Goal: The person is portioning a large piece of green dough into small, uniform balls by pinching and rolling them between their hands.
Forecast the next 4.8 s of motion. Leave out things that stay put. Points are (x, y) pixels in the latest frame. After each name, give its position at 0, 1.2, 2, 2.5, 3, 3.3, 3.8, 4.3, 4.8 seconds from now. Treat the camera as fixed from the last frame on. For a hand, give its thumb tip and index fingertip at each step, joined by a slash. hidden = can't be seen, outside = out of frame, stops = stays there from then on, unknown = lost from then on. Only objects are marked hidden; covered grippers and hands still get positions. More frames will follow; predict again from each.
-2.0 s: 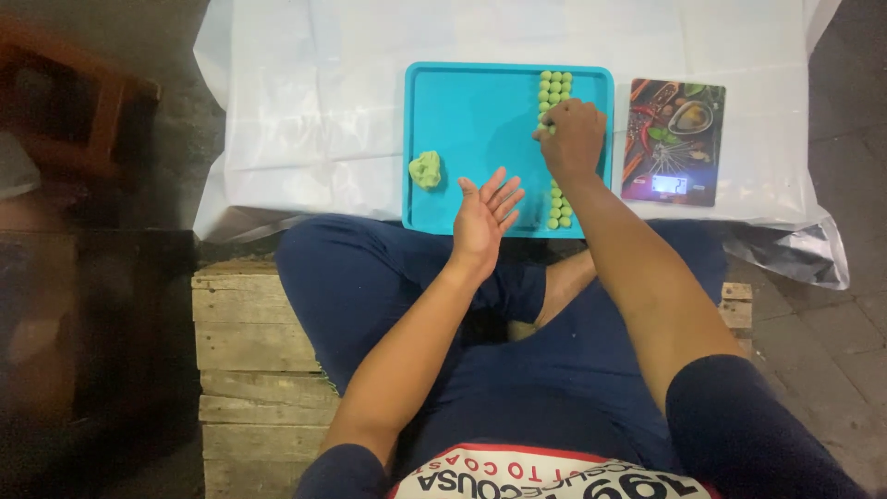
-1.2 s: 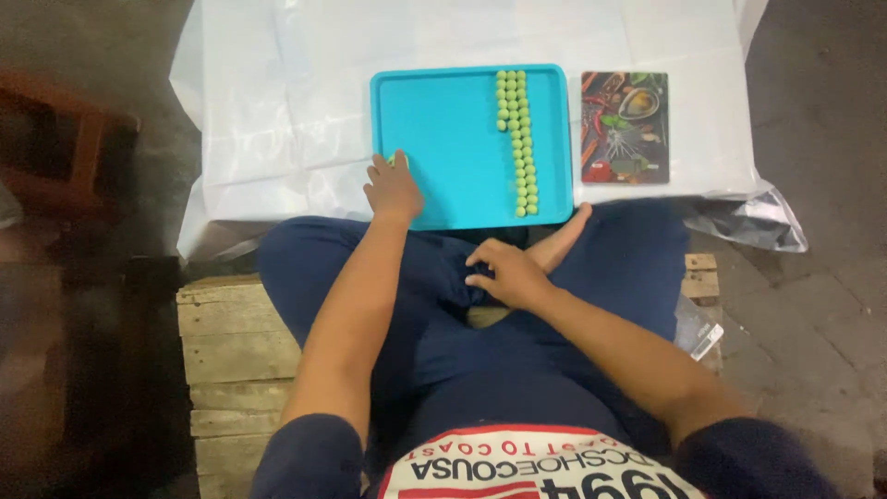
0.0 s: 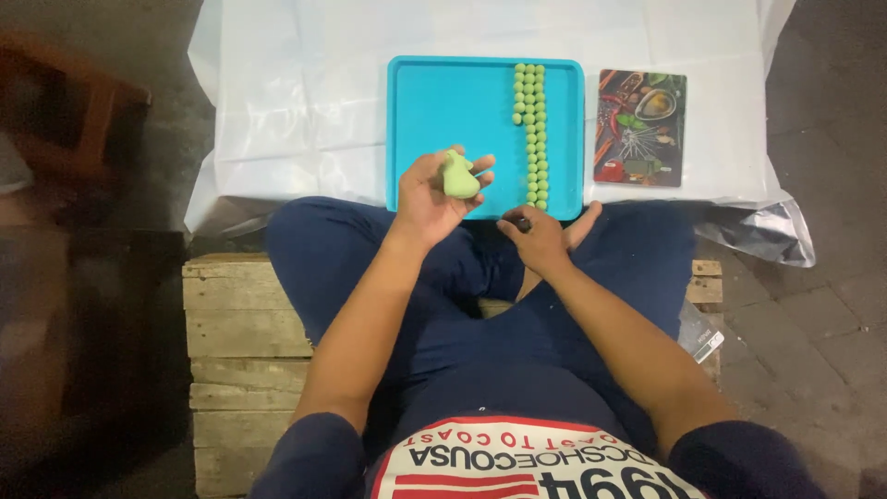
large lump of green dough: (459, 177) (503, 219) (503, 207) (497, 202) (498, 205) (497, 207) (461, 180) (479, 189) (484, 194)
small piece of green dough: hidden hidden hidden hidden hidden hidden (542, 191) (635, 148) (618, 149)
left hand: (445, 156)/(462, 152) (480, 163)/(517, 190) (498, 176)/(507, 167) (516, 196)/(496, 211) (503, 214)/(490, 214) (496, 214)/(489, 214) (480, 188)/(454, 176) (494, 200)/(472, 188) (494, 206)/(478, 198)
right hand: (500, 221)/(506, 216) (484, 228)/(497, 174) (510, 219)/(516, 166) (521, 193)/(535, 165) (497, 213)/(508, 192) (501, 209)/(506, 199) (575, 191)/(548, 188) (636, 149)/(637, 145) (614, 148)/(620, 141)

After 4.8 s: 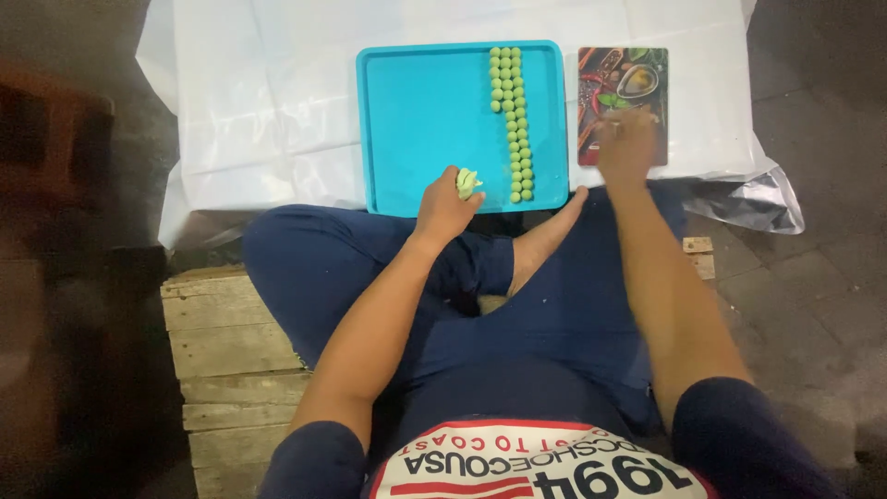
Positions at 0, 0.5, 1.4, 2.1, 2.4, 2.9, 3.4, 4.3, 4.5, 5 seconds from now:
large lump of green dough: (467, 182) (484, 204) (484, 196) (424, 161) stops
small piece of green dough: (604, 126) (571, 150) (504, 198) (614, 113) (612, 110) (563, 143) (506, 181) (512, 181) (508, 188) (504, 187)
left hand: (479, 193)/(463, 186) (485, 213)/(477, 212) (480, 203)/(475, 199) (436, 177)/(413, 167) (439, 173)/(401, 149) (474, 168)/(457, 137) (497, 184)/(504, 166) (510, 193)/(507, 158) (509, 190)/(509, 168) (504, 181)/(504, 177)
right hand: (600, 125)/(606, 117) (492, 206)/(493, 190) (505, 195)/(506, 190) (611, 124)/(621, 115) (600, 120)/(620, 115) (572, 139)/(581, 130) (508, 177)/(507, 168) (518, 170)/(506, 178) (511, 173)/(500, 181) (513, 172)/(494, 181)

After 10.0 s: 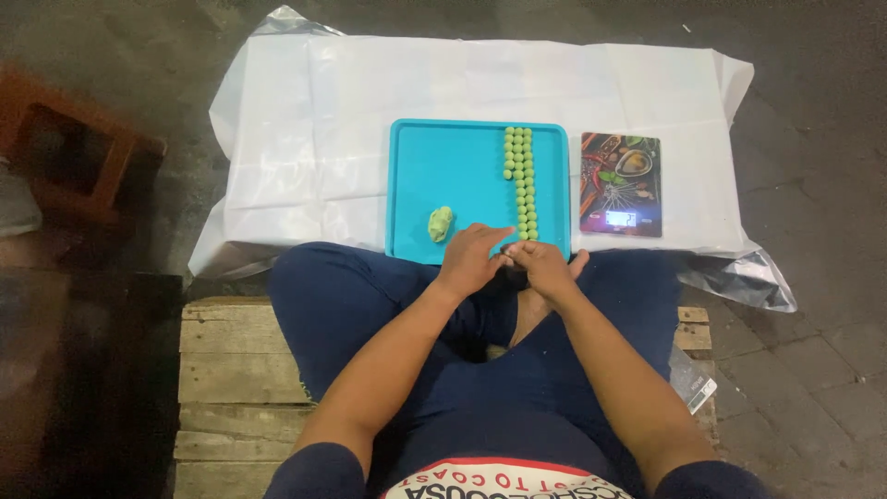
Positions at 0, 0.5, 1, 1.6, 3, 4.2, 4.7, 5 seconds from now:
large lump of green dough: (439, 223) (439, 223) (439, 223) (439, 223) (439, 223) (481, 230) (481, 230) (434, 216)
left hand: (503, 257)/(511, 237) (506, 248)/(509, 242) (505, 246)/(506, 244) (476, 194)/(513, 198) (445, 198)/(482, 196) (483, 236)/(474, 226) (477, 238)/(470, 223) (435, 225)/(423, 213)
right hand: (510, 247)/(507, 260) (509, 246)/(504, 256) (513, 243)/(502, 252) (502, 233)/(499, 215) (469, 238)/(464, 228) (487, 234)/(489, 230) (497, 238)/(496, 234) (512, 232)/(513, 225)

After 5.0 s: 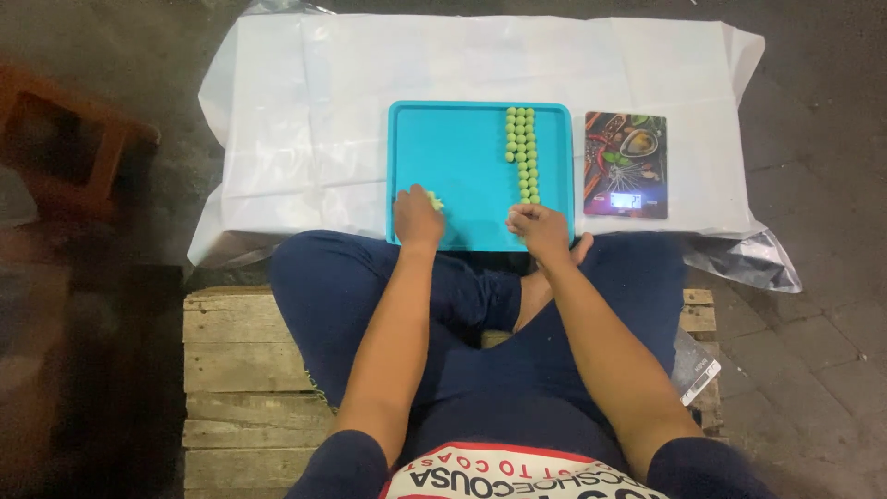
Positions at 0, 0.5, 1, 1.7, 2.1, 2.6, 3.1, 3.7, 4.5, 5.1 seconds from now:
large lump of green dough: (434, 202) (434, 202) (434, 201) (465, 184) (467, 185) (474, 193) (485, 202) (462, 195) (416, 203) (416, 203)
left hand: (435, 211)/(423, 199) (432, 214)/(421, 201) (436, 209)/(424, 198) (465, 182)/(455, 172) (467, 186)/(457, 170) (483, 200)/(470, 179) (498, 217)/(482, 189) (474, 201)/(454, 181) (506, 224)/(509, 206) (501, 208)/(503, 208)
right hand: (514, 218)/(515, 210) (511, 215)/(509, 205) (508, 216)/(507, 208) (512, 217)/(514, 209) (509, 216)/(510, 202) (511, 210)/(511, 206) (502, 219)/(503, 209) (519, 221)/(515, 207) (515, 210)/(521, 208) (509, 200)/(496, 202)

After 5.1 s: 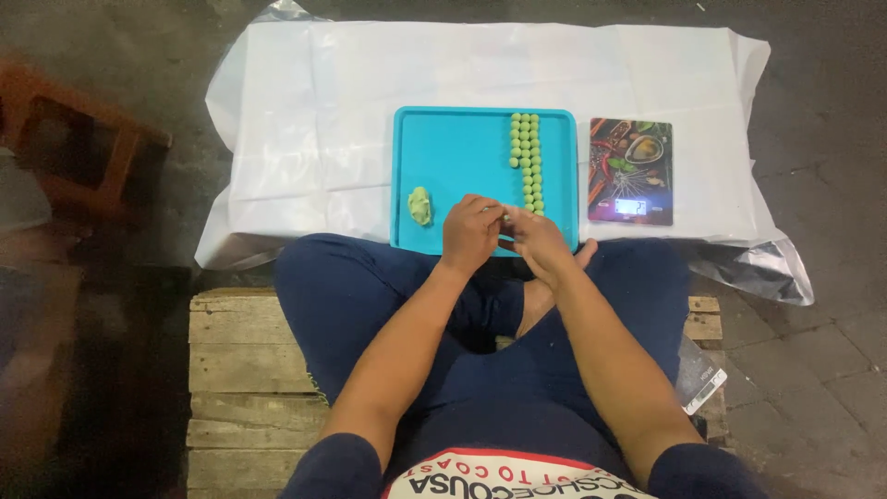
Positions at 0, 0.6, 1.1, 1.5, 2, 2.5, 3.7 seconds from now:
left hand: (503, 213)/(505, 213) (504, 219)/(511, 213) (504, 225)/(512, 210) (504, 219)/(512, 216) (504, 226)/(510, 214) (502, 223)/(505, 219) (510, 231)/(513, 214)
right hand: (511, 205)/(498, 207) (511, 210)/(500, 223) (512, 218)/(501, 227) (504, 211)/(493, 213) (507, 218)/(506, 222) (507, 222)/(500, 229) (509, 217)/(503, 234)

